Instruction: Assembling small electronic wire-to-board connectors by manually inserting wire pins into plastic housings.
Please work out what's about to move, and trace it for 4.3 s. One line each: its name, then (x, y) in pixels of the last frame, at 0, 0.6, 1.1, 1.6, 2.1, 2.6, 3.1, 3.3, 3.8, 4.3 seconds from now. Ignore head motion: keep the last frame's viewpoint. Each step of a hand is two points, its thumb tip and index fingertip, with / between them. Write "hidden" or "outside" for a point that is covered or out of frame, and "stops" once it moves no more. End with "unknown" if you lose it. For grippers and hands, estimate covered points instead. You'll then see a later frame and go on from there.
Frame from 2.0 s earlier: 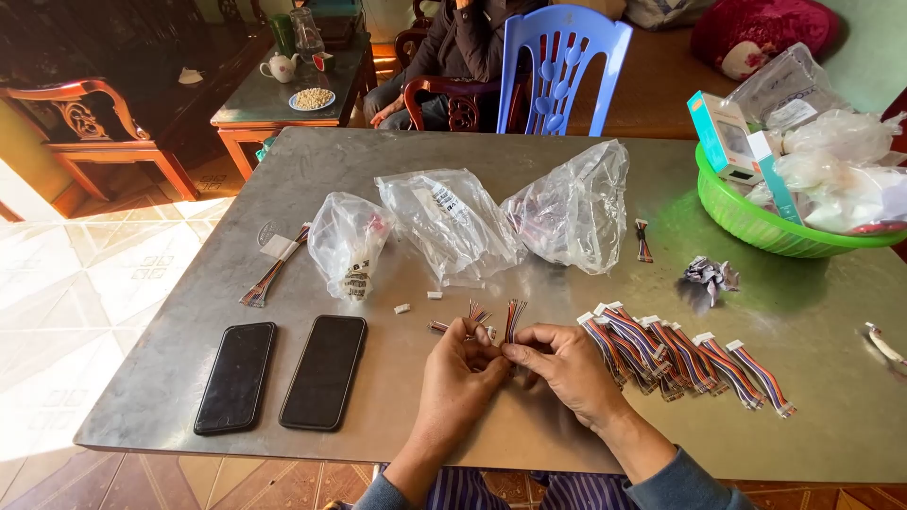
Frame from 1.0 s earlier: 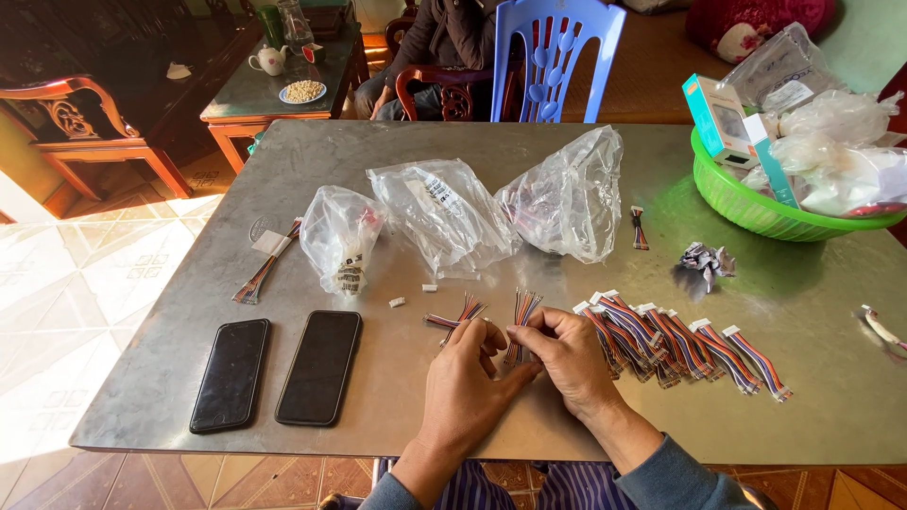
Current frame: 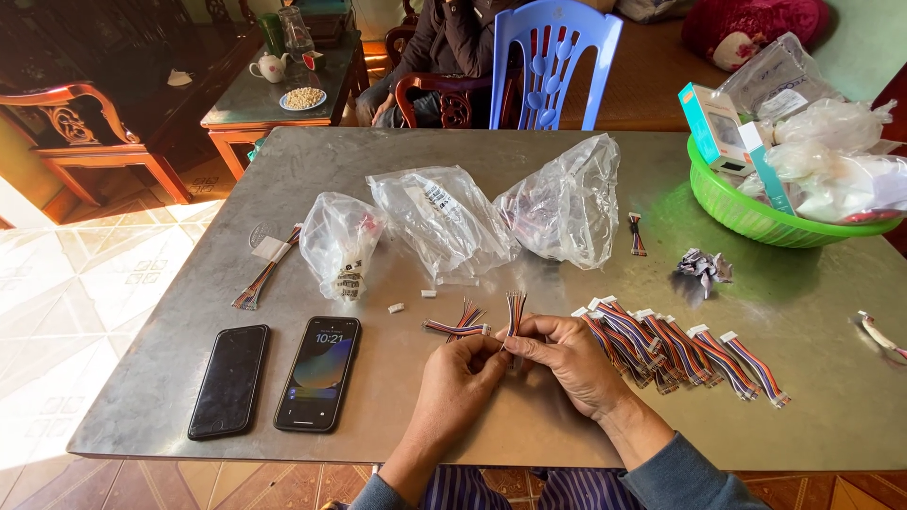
bundle of multicolored wires: (514, 326) (517, 330) (518, 327) (520, 331) (522, 333) (502, 365) (509, 376) (511, 379) (514, 374) (513, 351)
left hand: (504, 356)/(512, 369) (505, 358)/(507, 377) (508, 357)/(509, 371) (513, 363)/(513, 371) (511, 356)/(516, 368) (505, 342)/(509, 348) (511, 352)/(504, 359) (510, 350)/(510, 355) (500, 340)/(497, 353) (501, 337)/(505, 349)
right hand: (507, 342)/(504, 349) (506, 348)/(499, 344) (507, 337)/(501, 344) (508, 340)/(510, 349) (514, 332)/(519, 343) (495, 354)/(504, 374) (502, 373)/(510, 382) (501, 368)/(509, 380) (494, 363)/(513, 378) (505, 342)/(525, 359)

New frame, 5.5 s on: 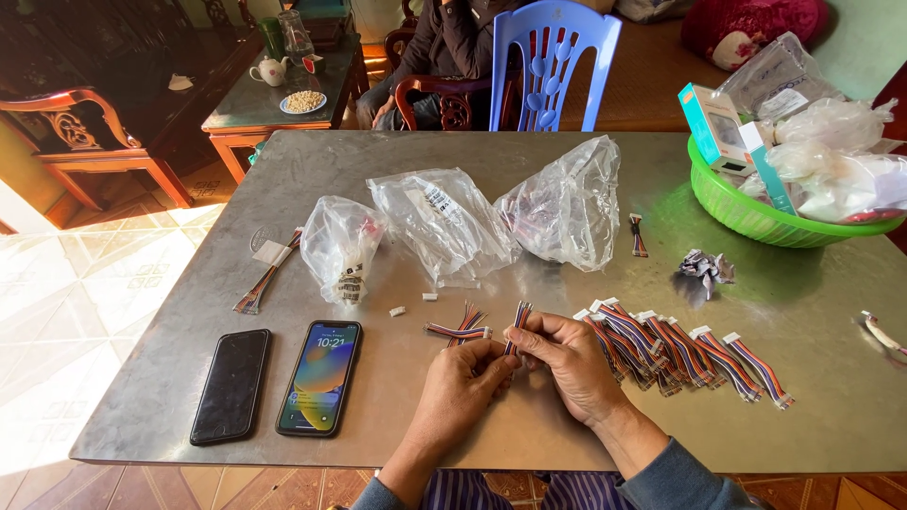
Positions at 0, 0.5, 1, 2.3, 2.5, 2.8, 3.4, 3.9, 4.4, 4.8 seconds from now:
left hand: (514, 358)/(512, 378) (513, 364)/(504, 385) (521, 369)/(510, 383) (521, 366)/(514, 380) (521, 368)/(504, 383) (511, 359)/(514, 370) (516, 362)/(508, 379) (516, 368)/(497, 383) (523, 379)/(511, 389) (511, 363)/(503, 375)
right hand: (510, 333)/(519, 351) (511, 333)/(521, 353) (509, 333)/(522, 353) (506, 339)/(520, 356) (505, 338)/(519, 357) (500, 349)/(505, 354) (501, 346)/(518, 356) (508, 339)/(515, 344) (521, 327)/(527, 324) (519, 321)/(514, 337)

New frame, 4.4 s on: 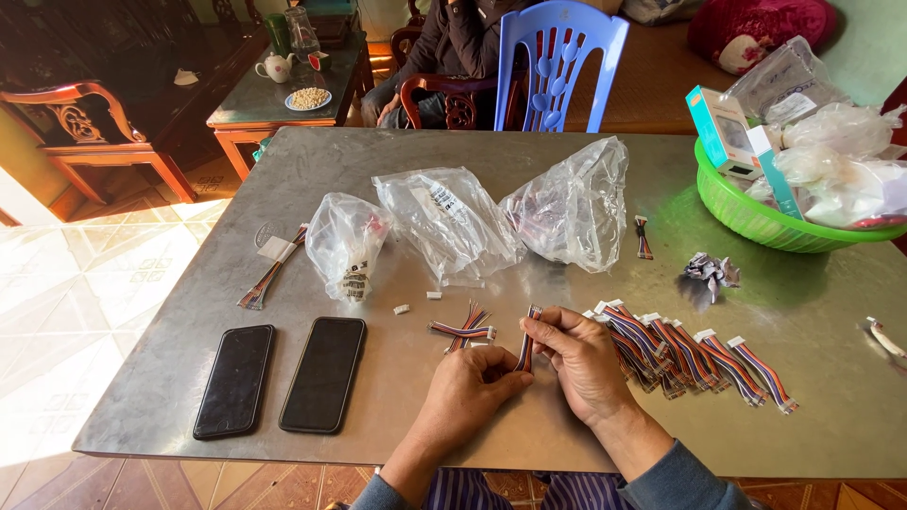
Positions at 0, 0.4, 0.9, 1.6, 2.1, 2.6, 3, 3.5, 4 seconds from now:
bundle of multicolored wires: (527, 341) (513, 333) (499, 322) (501, 324) (503, 325) (506, 326) stops
left hand: (527, 378)/(516, 388) (516, 362)/(508, 374) (502, 346)/(498, 364) (506, 347)/(502, 366) (507, 346)/(506, 364) (507, 351)/(507, 365) stops
right hand: (526, 326)/(532, 324) (524, 320)/(519, 336) (508, 346)/(500, 345) (514, 342)/(513, 351) (510, 336)/(508, 347) (514, 335)/(513, 350) stops

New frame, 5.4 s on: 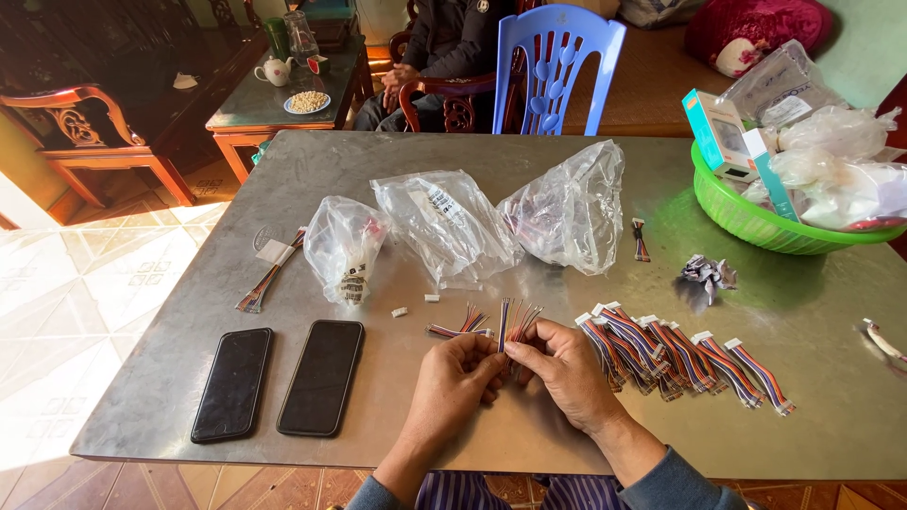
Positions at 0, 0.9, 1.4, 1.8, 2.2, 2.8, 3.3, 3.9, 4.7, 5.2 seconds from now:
bundle of multicolored wires: (513, 331) (514, 334) (512, 334) (512, 334) (505, 331) (506, 331) (502, 329) (524, 349) (542, 340) (540, 333)
left hand: (505, 355)/(503, 369) (504, 354)/(502, 366) (502, 356)/(500, 366) (503, 354)/(499, 364) (501, 353)/(499, 361) (497, 347)/(494, 359) (503, 352)/(495, 359) (509, 373)/(507, 380) (482, 356)/(477, 338) (475, 339)/(472, 339)
right hand: (506, 344)/(511, 357) (506, 346)/(506, 358) (503, 346)/(508, 360) (506, 345)/(508, 358) (505, 346)/(505, 354) (507, 345)/(510, 356) (507, 345)/(510, 355) (511, 342)/(508, 345) (525, 333)/(525, 337) (520, 334)/(521, 337)

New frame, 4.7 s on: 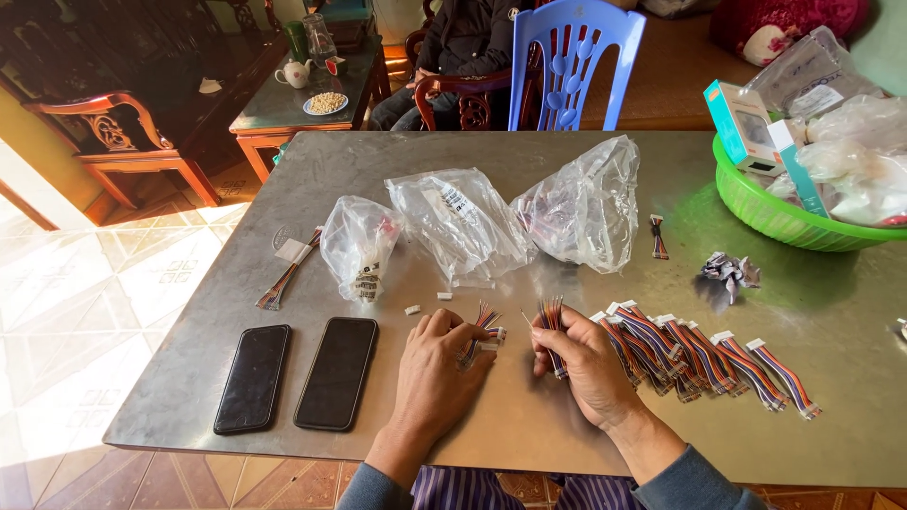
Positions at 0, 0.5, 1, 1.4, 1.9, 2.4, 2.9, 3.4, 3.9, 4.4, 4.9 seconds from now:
left hand: (492, 354)/(487, 337) (485, 338)/(482, 337) (496, 334)/(490, 320) (496, 334)/(506, 325) (505, 338)/(508, 343) (497, 336)/(496, 324) (500, 341)/(506, 316) (501, 341)/(509, 315) (502, 342)/(510, 316) stops
right hand: (535, 332)/(535, 335) (530, 333)/(532, 336) (526, 336)/(529, 342) (527, 337)/(529, 346) (524, 342)/(526, 347) (527, 342)/(525, 345) (527, 345)/(528, 351) (525, 347)/(526, 351) stops

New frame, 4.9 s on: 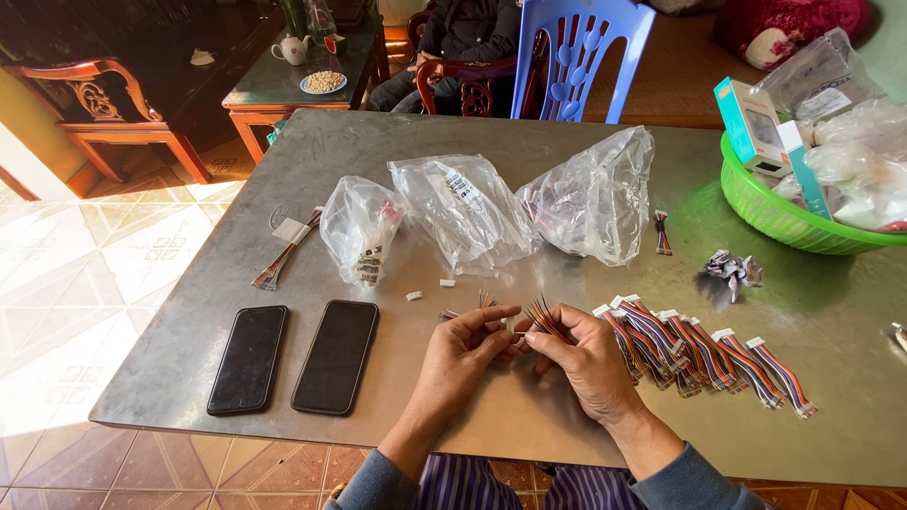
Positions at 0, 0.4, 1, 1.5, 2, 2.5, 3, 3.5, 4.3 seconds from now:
left hand: (511, 332)/(523, 308) (510, 334)/(523, 309) (510, 334)/(524, 309) (511, 333)/(524, 311) (509, 335)/(521, 314) (510, 334)/(519, 322) (510, 322)/(517, 331) (508, 325)/(514, 333) (515, 330)/(525, 331)

